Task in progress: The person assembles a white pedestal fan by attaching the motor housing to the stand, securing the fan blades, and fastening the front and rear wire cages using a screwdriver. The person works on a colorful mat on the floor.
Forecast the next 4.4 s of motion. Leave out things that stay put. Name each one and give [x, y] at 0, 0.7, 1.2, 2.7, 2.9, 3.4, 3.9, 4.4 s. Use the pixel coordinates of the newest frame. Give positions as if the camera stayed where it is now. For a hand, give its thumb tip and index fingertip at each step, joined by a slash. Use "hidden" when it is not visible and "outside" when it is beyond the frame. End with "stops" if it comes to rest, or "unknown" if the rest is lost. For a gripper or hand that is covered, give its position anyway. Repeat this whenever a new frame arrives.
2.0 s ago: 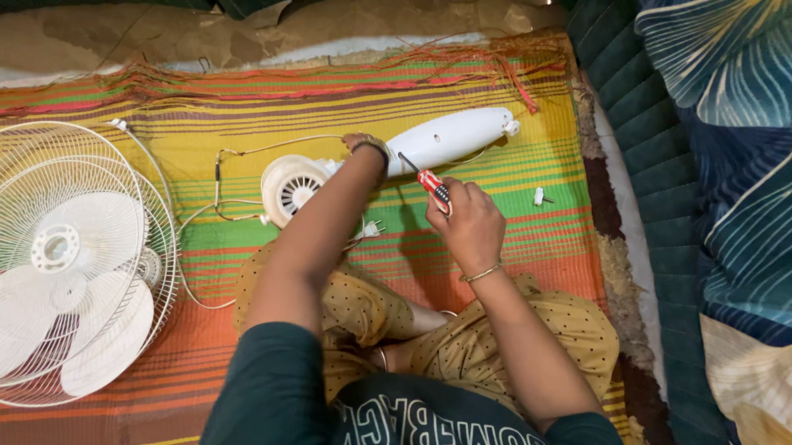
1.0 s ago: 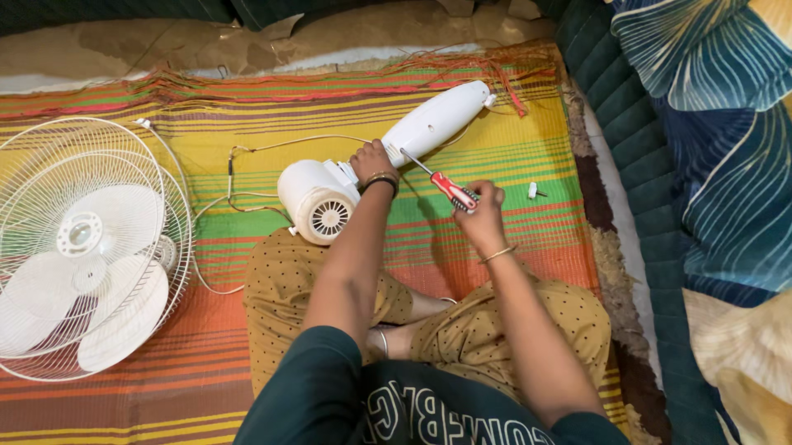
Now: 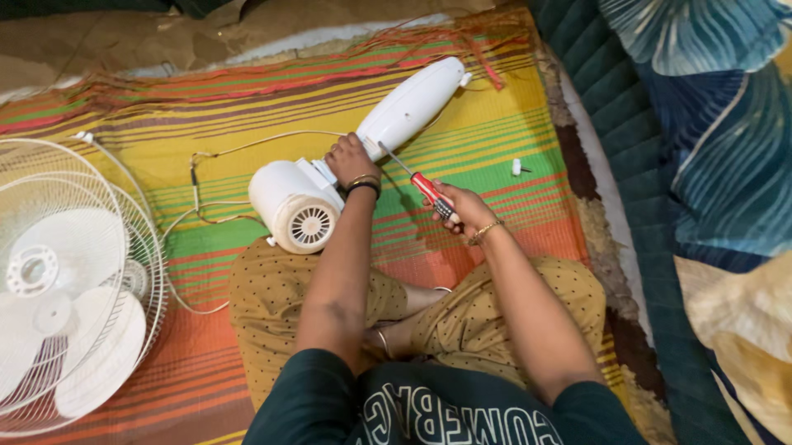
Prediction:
white fan motor housing with stand column: [370, 141] [369, 146] [363, 150] [396, 164] [404, 167] [399, 167] [393, 156] [391, 154]
screwdriver with stars-and-stripes handle: [421, 183] [526, 165] [505, 163] [485, 182] stops
left hand: [366, 161]/[351, 139] [229, 151]/[201, 135] [263, 152]/[286, 167] [405, 264]/[388, 262] [419, 274]/[406, 261] [413, 264]/[407, 252] [431, 267]/[431, 250] [418, 261]/[418, 239]
right hand: [436, 181]/[427, 204] [507, 175]/[524, 179] [492, 178]/[518, 166] [408, 189]/[372, 189] [416, 171]/[379, 190] [410, 170]/[389, 174] [403, 165]/[383, 178] [408, 165]/[383, 181]

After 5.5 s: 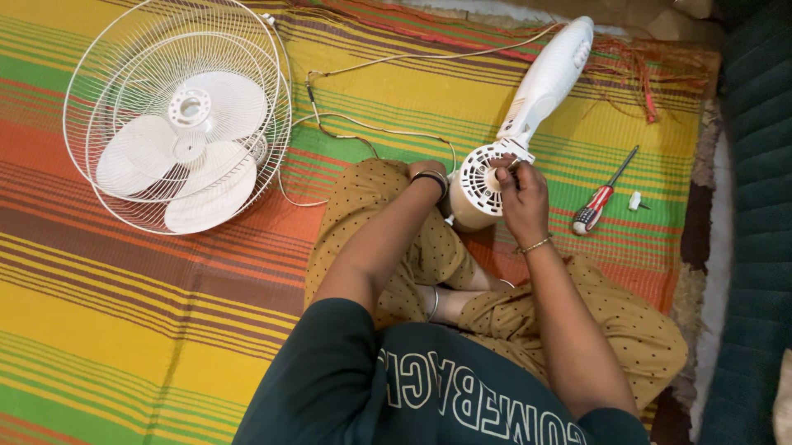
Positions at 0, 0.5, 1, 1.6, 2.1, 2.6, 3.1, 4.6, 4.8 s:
white fan motor housing with stand column: [519, 127] [522, 124] [523, 123] [532, 128] [528, 131] [532, 139] [524, 146] stops
white power cord with plug: [317, 115] [317, 108] [308, 122] [393, 80] [426, 96] stops
left hand: [437, 183]/[435, 177] [438, 172]/[437, 171] [425, 141]/[422, 136] [466, 40]/[465, 25] [417, 161]/[400, 131] [476, 322]/[478, 307] [486, 326]/[489, 313] [432, 292]/[438, 272] [444, 228]/[451, 214]
right hand: [498, 170]/[497, 166] [508, 164]/[503, 166] [508, 168]/[512, 167] [486, 182]/[505, 158] [485, 180]/[503, 163] [506, 194]/[526, 182] [514, 221]/[535, 200] [532, 157]/[555, 125] [601, 151]/[616, 139]

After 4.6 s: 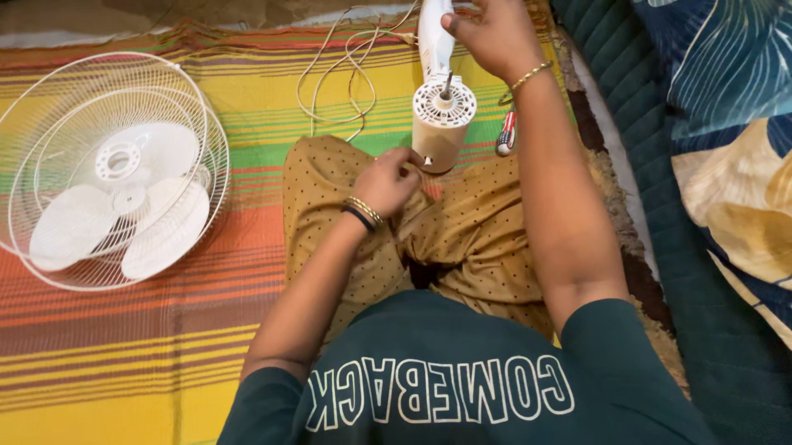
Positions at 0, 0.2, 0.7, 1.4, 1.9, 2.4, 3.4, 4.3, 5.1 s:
screwdriver with stars-and-stripes handle: [510, 121] [510, 121] [515, 118] [539, 40] [494, 22] [491, 27] [483, 24] [471, 15] [484, 21]
left hand: [414, 173]/[414, 159] [404, 134]/[405, 123] [398, 119]/[395, 108] [396, 106]/[394, 96] [440, 77]/[444, 70] [451, 92]/[455, 83] [446, 95]/[449, 88] [444, 97]/[448, 92] [446, 92]/[455, 86]
right hand: [446, 22]/outside [491, 27]/[498, 19] [507, 144]/[517, 127] [540, 34]/[552, 22] [520, 4]/outside [507, 10]/outside [495, 11]/outside [486, 2]/outside [483, 1]/outside

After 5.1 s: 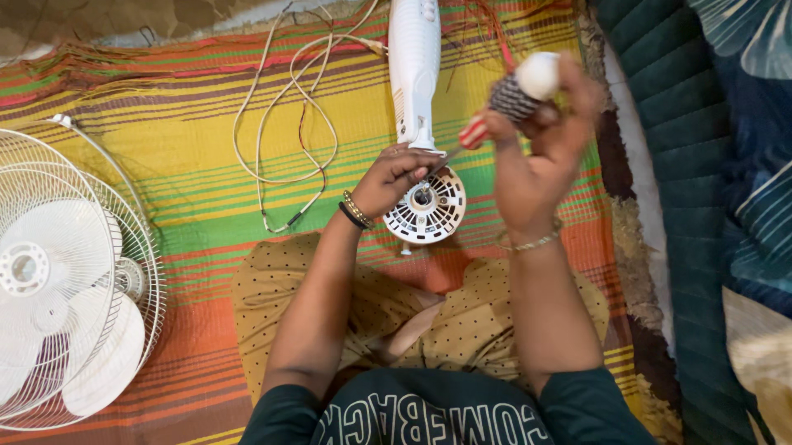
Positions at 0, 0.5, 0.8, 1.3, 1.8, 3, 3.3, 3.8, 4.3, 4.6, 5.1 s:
screwdriver with stars-and-stripes handle: [485, 124] [497, 155] [492, 151] [486, 151] [471, 152] [472, 176] [470, 176] [471, 174] [463, 170] [460, 184] [454, 179]
left hand: [428, 173]/[441, 164] [433, 180]/[442, 166] [433, 179]/[442, 168] [433, 180]/[442, 169] [432, 177]/[441, 168] [426, 201]/[438, 184] [427, 206]/[438, 186] [425, 206]/[437, 187] [428, 215]/[438, 198] [440, 226]/[446, 178] [438, 213]/[449, 183]
right hand: [485, 113]/[567, 62] [496, 161]/[566, 102] [489, 155]/[556, 97] [488, 152]/[541, 92] [459, 159]/[518, 120] [478, 190]/[539, 138] [478, 192]/[537, 138] [478, 194]/[539, 136] [473, 187]/[517, 124] [432, 206]/[500, 153] [444, 213]/[487, 136]

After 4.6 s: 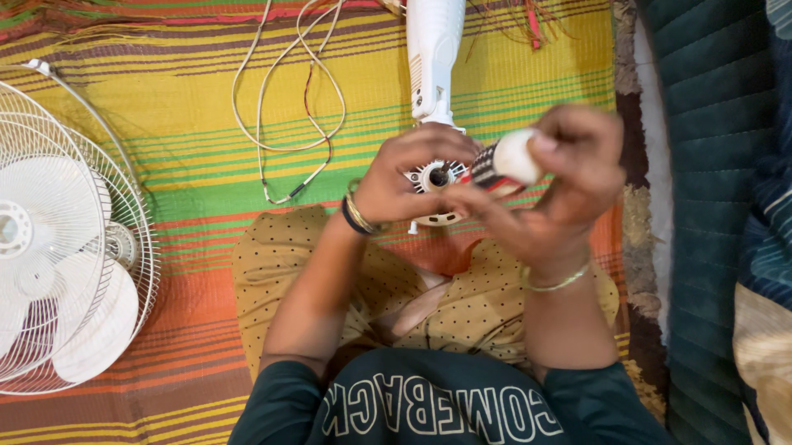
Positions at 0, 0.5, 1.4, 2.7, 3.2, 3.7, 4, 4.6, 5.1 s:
screwdriver with stars-and-stripes handle: [489, 169] [485, 164] [469, 168] [454, 152] [449, 146] [451, 143] [454, 142] [459, 152] [448, 133]
left hand: [456, 212]/[467, 160] [455, 198]/[470, 166] [457, 206]/[462, 178] [423, 155]/[458, 146] [420, 151]/[451, 138] [420, 150]/[453, 136] [423, 147]/[456, 137] [428, 146]/[458, 158] [415, 141]/[451, 135]
right hand: [454, 191]/[540, 138] [470, 201]/[528, 118] [481, 200]/[502, 112] [462, 182]/[511, 110] [454, 171]/[503, 100] [455, 167]/[504, 99] [458, 170]/[509, 92] [468, 180]/[522, 88] [422, 164]/[497, 87]

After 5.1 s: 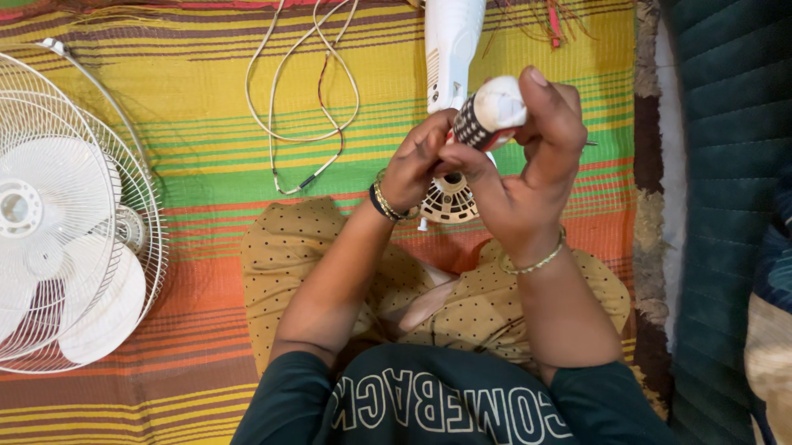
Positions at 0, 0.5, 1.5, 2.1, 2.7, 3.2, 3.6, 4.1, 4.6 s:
screwdriver with stars-and-stripes handle: [473, 126] [478, 119] [517, 141] [506, 148] [521, 148] [536, 142] [535, 140] [534, 142] [522, 145]
left hand: [432, 133]/[468, 129] [430, 134]/[469, 143] [477, 174]/[509, 167] [474, 178]/[506, 152] [498, 182]/[512, 149] [513, 182]/[519, 144] [513, 180]/[519, 141] [509, 183]/[517, 144] [481, 178]/[509, 154]
right hand: [443, 157]/[529, 79] [439, 112]/[532, 74] [488, 169]/[593, 100] [485, 177]/[573, 104] [515, 182]/[590, 104] [566, 159]/[627, 69] [560, 160]/[628, 71] [562, 167]/[620, 73] [513, 173]/[594, 104]

